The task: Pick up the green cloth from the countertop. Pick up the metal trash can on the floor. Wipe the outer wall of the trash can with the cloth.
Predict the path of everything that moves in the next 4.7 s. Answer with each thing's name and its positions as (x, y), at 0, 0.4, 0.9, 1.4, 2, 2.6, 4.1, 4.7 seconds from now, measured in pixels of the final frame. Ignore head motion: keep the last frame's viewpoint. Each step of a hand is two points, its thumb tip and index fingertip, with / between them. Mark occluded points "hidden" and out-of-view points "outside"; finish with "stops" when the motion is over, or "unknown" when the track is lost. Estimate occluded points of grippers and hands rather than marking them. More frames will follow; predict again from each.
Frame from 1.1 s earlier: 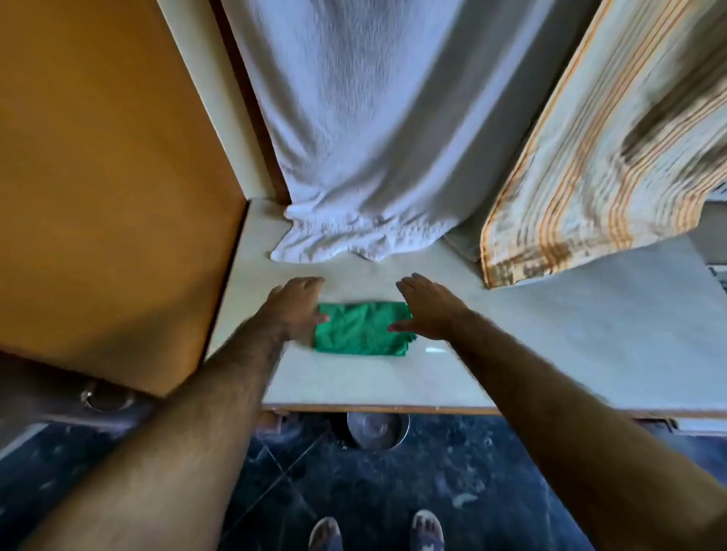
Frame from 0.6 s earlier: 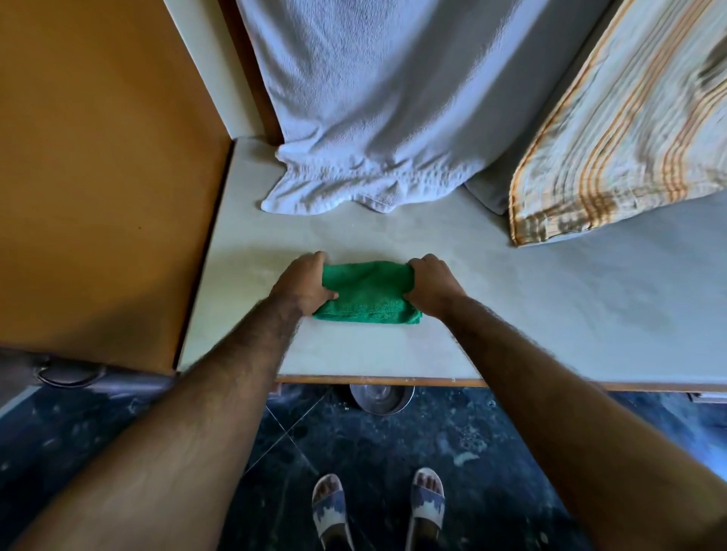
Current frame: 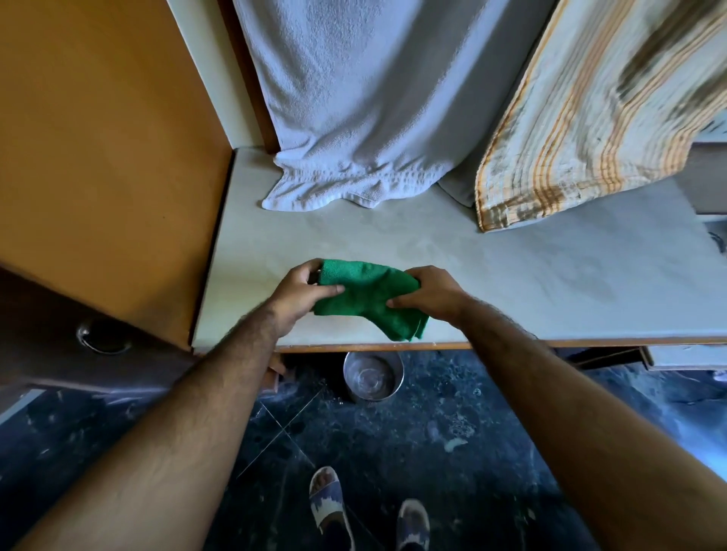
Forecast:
green cloth: (368, 295) (382, 376) (339, 432) (322, 405) (353, 380) (344, 395) stops
perforated metal trash can: (373, 376) (373, 376) (373, 376) (373, 376) (369, 390) (368, 400) (372, 409) (379, 403)
left hand: (343, 290)/(340, 271) (350, 363)/(340, 351) (335, 409)/(351, 410) (319, 393)/(323, 390) (353, 367)/(352, 362) (344, 379)/(340, 379) (343, 385)/(341, 386) (346, 391)/(338, 380)
right hand: (391, 305)/(396, 292) (398, 373)/(395, 358) (343, 440)/(339, 433) (359, 411)/(364, 390) (362, 389)/(363, 389) (376, 386)/(374, 385) (371, 391)/(372, 394) (384, 388)/(383, 386)

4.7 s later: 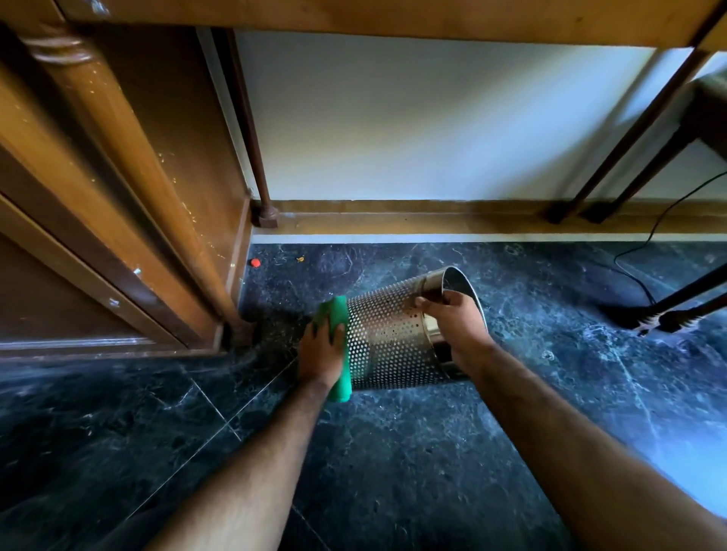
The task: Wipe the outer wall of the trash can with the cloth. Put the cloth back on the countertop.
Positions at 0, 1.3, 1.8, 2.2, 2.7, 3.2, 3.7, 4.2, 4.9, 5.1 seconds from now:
green cloth: (338, 347) (401, 274) (353, 315) (383, 287) (354, 318) (338, 264) (310, 277) (333, 228) hidden hidden
perforated metal trash can: (407, 332) (397, 336) (399, 332) (405, 329) (405, 335) (405, 315) (397, 312) (412, 288) stops
left hand: (339, 328)/(325, 315) (405, 266)/(399, 265) (361, 279)/(361, 297) (381, 279)/(382, 281) (367, 285)/(374, 303) (327, 238)/(345, 251) (290, 249)/(312, 259) (305, 199)/(336, 217) unknown
right hand: (417, 300)/(414, 298) (404, 322)/(403, 312) (394, 314)/(397, 313) (391, 315)/(382, 306) (403, 343)/(394, 322) (384, 332)/(376, 315) (368, 340)/(364, 320) (359, 277)/(353, 235) unknown

